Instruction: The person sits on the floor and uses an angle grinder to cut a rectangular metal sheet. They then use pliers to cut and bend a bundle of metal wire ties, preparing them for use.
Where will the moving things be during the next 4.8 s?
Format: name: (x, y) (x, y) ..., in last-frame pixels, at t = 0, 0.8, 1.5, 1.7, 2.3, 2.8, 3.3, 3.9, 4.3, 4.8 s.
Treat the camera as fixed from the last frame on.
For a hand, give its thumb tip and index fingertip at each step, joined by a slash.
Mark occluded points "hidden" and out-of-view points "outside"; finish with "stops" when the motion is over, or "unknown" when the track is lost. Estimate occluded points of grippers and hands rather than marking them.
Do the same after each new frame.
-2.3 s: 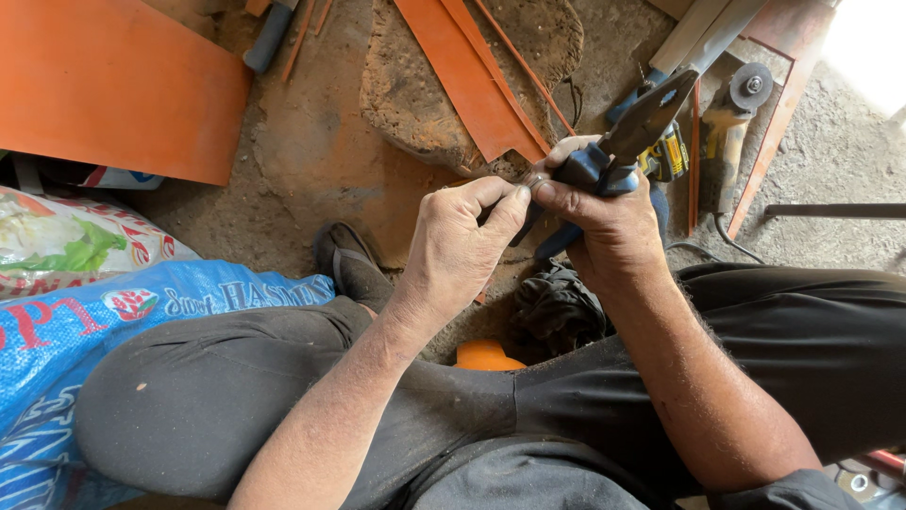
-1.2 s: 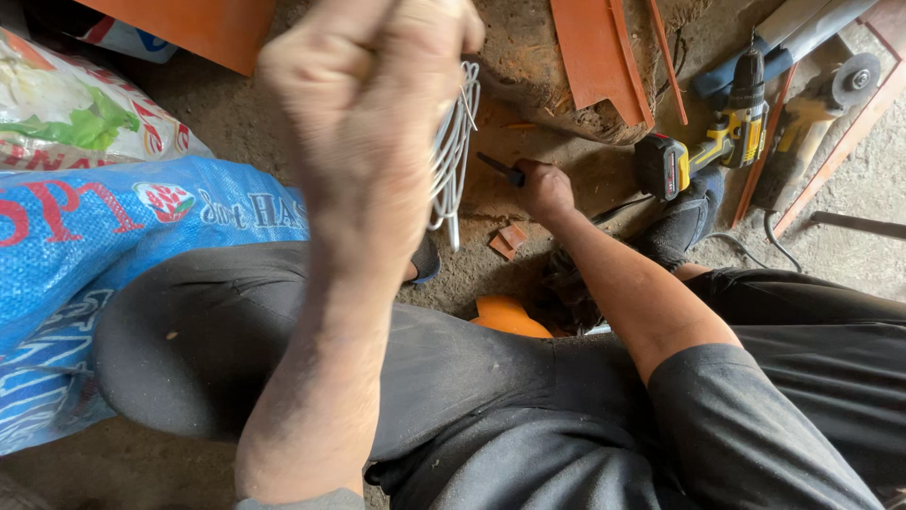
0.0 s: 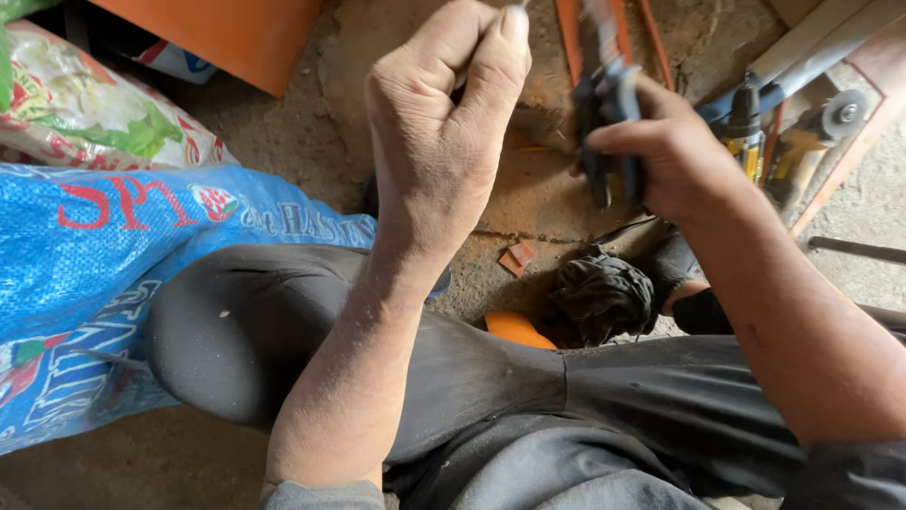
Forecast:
blue-handled pliers: (609, 99) (670, 178) (660, 191) (670, 193) (680, 172) (675, 191) (683, 183) (622, 211) (616, 211) (625, 199)
bundle of silver wire: hidden hidden hidden hidden (542, 290) (496, 214) (590, 242) (573, 241) (562, 240) hidden
left hand: (513, 26)/(511, 94) (674, 148)/(653, 175) (667, 160)/(648, 175) (674, 162)/(658, 177) (639, 120)/(625, 141) (644, 180)/(643, 167) (587, 128)/(607, 128) (573, 130)/(612, 145) (568, 138)/(604, 148) (577, 140)/(600, 138)
right hand: (604, 140)/(594, 105) (639, 243)/(625, 225) (631, 245)/(639, 224) (643, 248)/(663, 196) (659, 218)/(688, 191) (707, 234)/(725, 167) (670, 229)/(692, 162) (630, 258)/(597, 217) (634, 267)/(593, 224) (640, 233)/(603, 222)

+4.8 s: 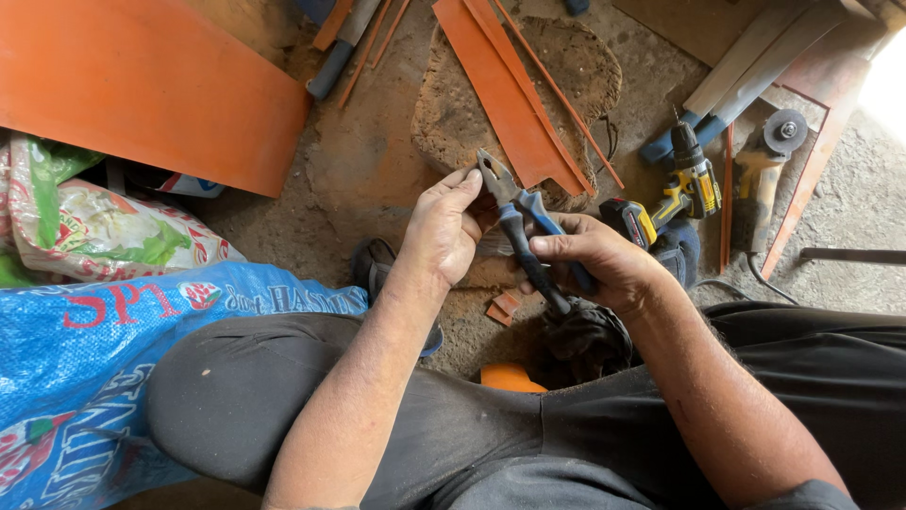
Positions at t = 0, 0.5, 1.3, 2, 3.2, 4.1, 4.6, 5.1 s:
blue-handled pliers: (518, 210) (518, 203) (543, 188) (580, 166) (677, 153) (605, 130) (602, 141) (609, 136)
bundle of silver wire: hidden hidden (525, 256) (542, 264) (527, 286) (476, 225) (445, 188) (462, 183)
left hand: (472, 172)/(491, 166) (475, 168)/(489, 155) (481, 167)/(530, 167) (525, 210)/(527, 180) (521, 204)/(537, 193) (528, 192)/(533, 180) (526, 187)/(526, 177) (521, 181)/(530, 172)
right hand: (534, 234)/(512, 232) (546, 259)/(511, 238) (538, 196)/(547, 163) (581, 186)/(595, 160) (614, 182)/(618, 159) (547, 175)/(561, 146) (535, 187)/(552, 150) (540, 178)/(558, 146)

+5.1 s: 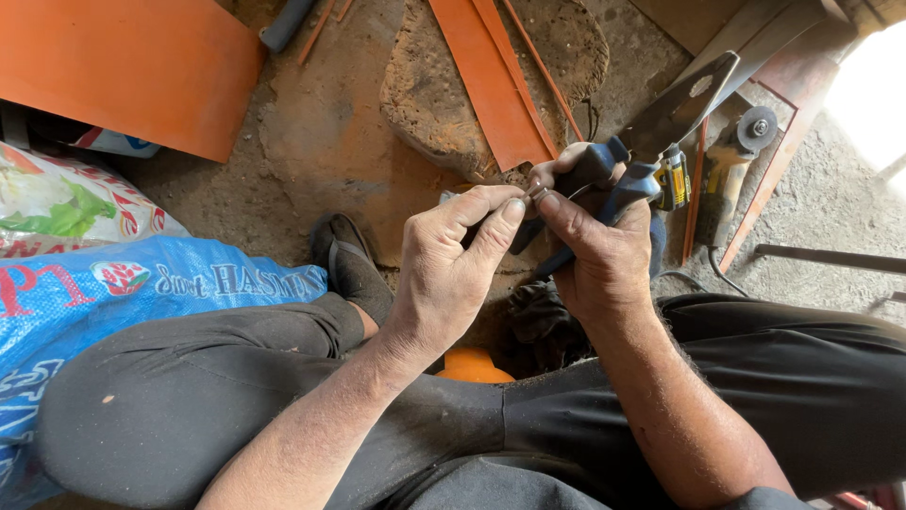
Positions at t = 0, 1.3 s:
bundle of silver wire: (447, 198) (424, 204)
left hand: (521, 207)/(531, 194) (517, 210)/(514, 221)

